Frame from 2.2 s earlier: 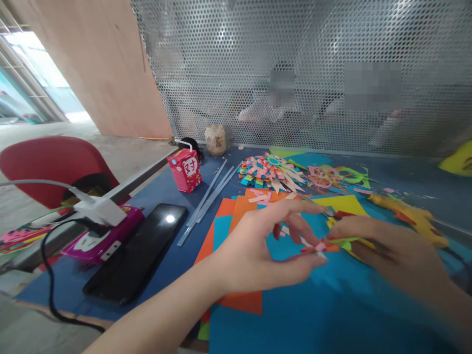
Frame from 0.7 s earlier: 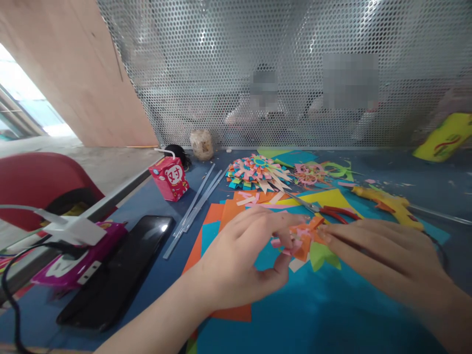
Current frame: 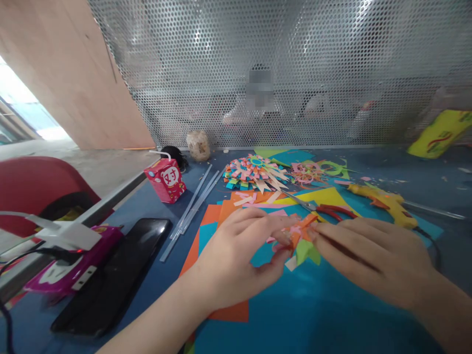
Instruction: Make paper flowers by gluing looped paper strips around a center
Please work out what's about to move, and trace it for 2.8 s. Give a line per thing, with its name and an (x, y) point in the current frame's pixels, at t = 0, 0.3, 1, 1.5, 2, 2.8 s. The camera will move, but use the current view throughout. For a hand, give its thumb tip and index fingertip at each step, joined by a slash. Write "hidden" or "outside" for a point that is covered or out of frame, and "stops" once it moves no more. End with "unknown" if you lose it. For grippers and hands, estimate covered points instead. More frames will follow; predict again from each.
pink and orange paper flower with green leaves: (301, 237) (293, 231) (295, 232) (294, 231) (305, 248) (320, 260)
left hand: (281, 248)/(302, 225) (274, 241)/(293, 219) (277, 240)/(294, 220) (277, 241)/(298, 219) (282, 243)/(294, 193) (303, 281)/(340, 214)
right hand: (331, 249)/(311, 245) (324, 246)/(305, 240) (319, 249)/(303, 242) (317, 250)/(302, 243) (336, 276)/(319, 268) (352, 278)/(338, 277)

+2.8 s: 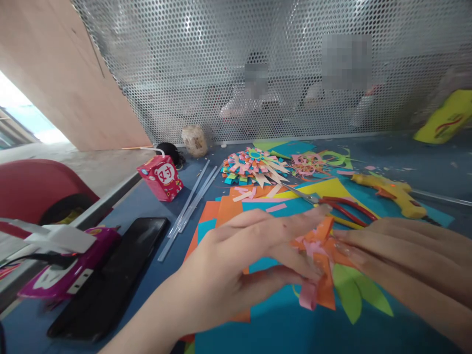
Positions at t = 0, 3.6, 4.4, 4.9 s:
pink and orange paper flower with green leaves: (324, 259) (319, 262) (333, 275) (328, 271)
left hand: (307, 284)/(350, 210) (292, 265)/(326, 261) (299, 279)/(331, 258) (297, 285)/(354, 260)

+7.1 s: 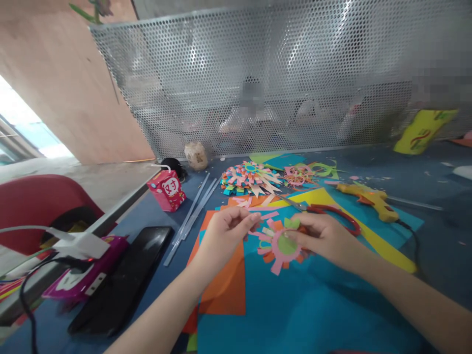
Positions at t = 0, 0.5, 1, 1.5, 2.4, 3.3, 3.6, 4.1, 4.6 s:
pink and orange paper flower with green leaves: (284, 245) (284, 253) (286, 254) (283, 227) (287, 214) (286, 206) stops
left hand: (260, 216)/(259, 226) (269, 230)/(264, 218) (270, 230)/(264, 216) (261, 211)/(251, 215) (253, 228)/(257, 217) (252, 239)/(264, 213) (261, 233)/(263, 209) (276, 237)/(266, 195) (247, 260)/(241, 210)
right hand: (284, 233)/(295, 243) (281, 240)/(299, 247) (282, 240)/(298, 248) (285, 221)/(295, 229) (293, 209)/(303, 215) (299, 206)/(289, 206) (299, 205)/(289, 203) stops

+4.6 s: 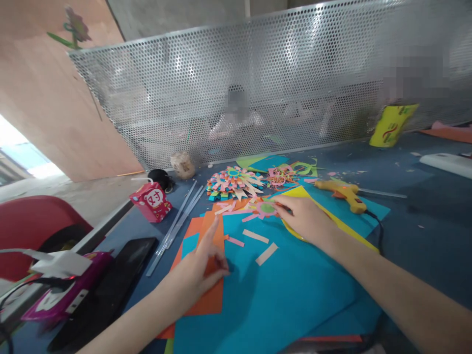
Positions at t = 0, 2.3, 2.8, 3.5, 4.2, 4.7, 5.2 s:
pink and orange paper flower with green leaves: (265, 208) (259, 215) (261, 213) (266, 205) (266, 220) stops
yellow hot glue gun: (342, 193) (342, 193) (342, 193) (342, 193) (342, 193) (331, 185) (325, 169)
short pink paper strip: (235, 241) (235, 241) (235, 241) (235, 241) (235, 241) (249, 251) (257, 267)
right hand: (276, 205)/(268, 203) (270, 215)/(261, 214) (270, 211)/(274, 216) (273, 201)/(281, 207) (298, 183)/(295, 184) (324, 188)/(346, 187) (320, 173)/(333, 175)

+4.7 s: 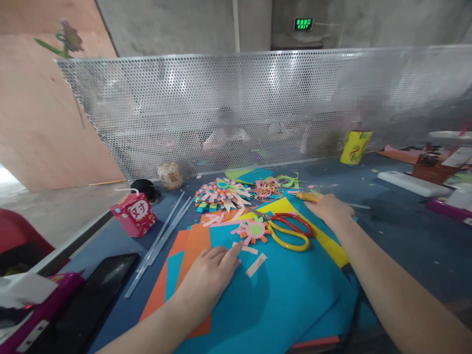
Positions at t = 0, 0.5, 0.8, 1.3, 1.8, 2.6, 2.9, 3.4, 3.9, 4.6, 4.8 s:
yellow hot glue gun: (311, 198) (305, 183) (300, 181) (291, 183) (289, 184) (280, 184) (272, 191) (264, 215) (255, 223) (250, 228) (251, 228)
short pink paper strip: (238, 263) (246, 279) (258, 302) (261, 313) (259, 306) (226, 253) (227, 244) (221, 244) (225, 248) stops
left hand: (236, 265)/(244, 245) (238, 279)/(253, 262) (256, 315)/(267, 290) (254, 309)/(269, 268) (254, 297)/(265, 265) (230, 241)/(224, 226) (229, 242)/(224, 226) (224, 238)/(221, 230) (225, 239)/(220, 234) stops
right hand: (306, 201)/(324, 200) (301, 187)/(312, 189) (297, 187)/(308, 185) (289, 189)/(299, 186) (288, 190)/(298, 187) (278, 196)/(291, 184) (272, 206)/(282, 191) (267, 221)/(273, 212) (262, 226)/(266, 218) (259, 229)/(260, 223) (259, 229)/(260, 224)

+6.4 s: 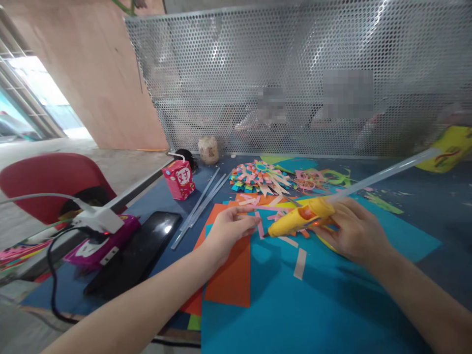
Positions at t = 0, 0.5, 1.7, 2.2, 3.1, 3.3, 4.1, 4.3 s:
pink and orange paper flower with green leaves: (289, 222) (289, 222) (289, 222) (289, 222) (293, 223) (292, 226) (287, 231) (287, 237)
yellow hot glue gun: (304, 217) (305, 215) (394, 212) stops
short pink paper strip: (260, 226) (261, 224) (279, 229) (312, 211) (309, 208) (309, 209) (325, 199) (324, 202)
left hand: (262, 218)/(253, 211) (263, 218)/(255, 210) (283, 220)/(269, 202) (313, 213)/(296, 179) (292, 231)/(281, 216) (293, 232)/(284, 211) (294, 220)/(273, 201) (294, 226)/(270, 208)
right hand: (311, 219)/(315, 218) (310, 218)/(315, 215) (335, 194)/(335, 193) (316, 209)/(316, 214) (318, 200)/(318, 205) (320, 200)/(319, 206) (333, 191)/(330, 199) (329, 194)/(328, 203)

